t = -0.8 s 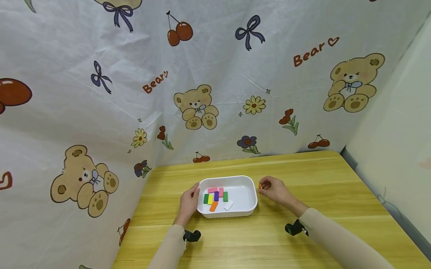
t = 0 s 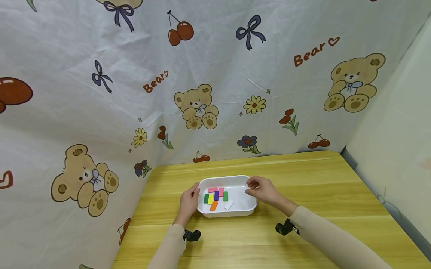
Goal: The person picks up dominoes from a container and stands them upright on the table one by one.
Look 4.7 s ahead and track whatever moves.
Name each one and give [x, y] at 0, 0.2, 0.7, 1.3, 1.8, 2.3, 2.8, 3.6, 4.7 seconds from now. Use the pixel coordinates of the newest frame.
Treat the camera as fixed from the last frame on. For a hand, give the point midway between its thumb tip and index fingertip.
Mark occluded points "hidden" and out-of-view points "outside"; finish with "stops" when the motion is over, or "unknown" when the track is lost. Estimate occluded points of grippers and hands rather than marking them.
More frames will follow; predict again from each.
right hand: [250, 189] [247, 189] [242, 191] [235, 192] [233, 194] [231, 196] [230, 200] [231, 206] [230, 209]

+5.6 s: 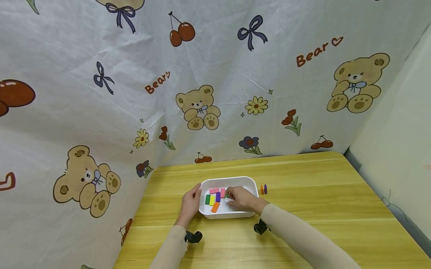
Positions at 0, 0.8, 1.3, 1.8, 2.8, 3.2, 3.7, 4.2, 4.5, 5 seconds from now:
white domino: [228, 200] [228, 198] [232, 197] [236, 196] [248, 191] [254, 188] [260, 187] [267, 184] stops
right hand: [229, 202] [230, 200] [236, 200] [240, 200] [252, 195] [257, 193] [263, 191] [270, 188] stops

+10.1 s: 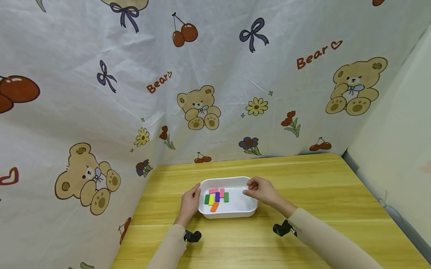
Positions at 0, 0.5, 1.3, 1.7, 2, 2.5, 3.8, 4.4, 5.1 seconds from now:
right hand: [249, 190] [242, 193] [236, 193] [234, 193] [232, 194] [230, 194] [229, 198] stops

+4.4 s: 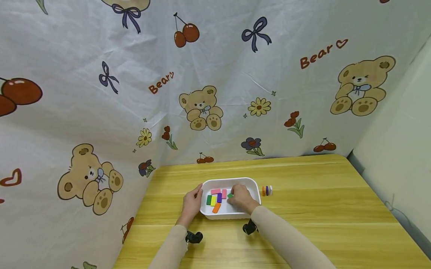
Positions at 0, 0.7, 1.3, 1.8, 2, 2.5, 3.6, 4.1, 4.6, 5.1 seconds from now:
green domino: [230, 196] [230, 198] [228, 197] [229, 195] [229, 195] [231, 194] [234, 193] [241, 192] [244, 190] [249, 189]
right hand: [233, 199] [232, 201] [231, 199] [230, 195] [230, 195] [232, 197] [236, 198] [244, 196] [247, 194] [251, 193]

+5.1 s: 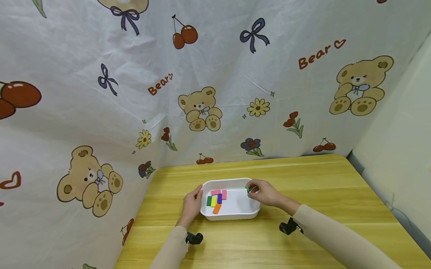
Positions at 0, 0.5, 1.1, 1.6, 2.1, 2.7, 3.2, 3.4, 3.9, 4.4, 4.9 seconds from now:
green domino: [249, 190] [254, 188] [264, 185] [275, 183] [275, 184] [275, 185] [276, 187] stops
right hand: [250, 194] [256, 192] [267, 187] [278, 186] [278, 186] [278, 187] [279, 190] stops

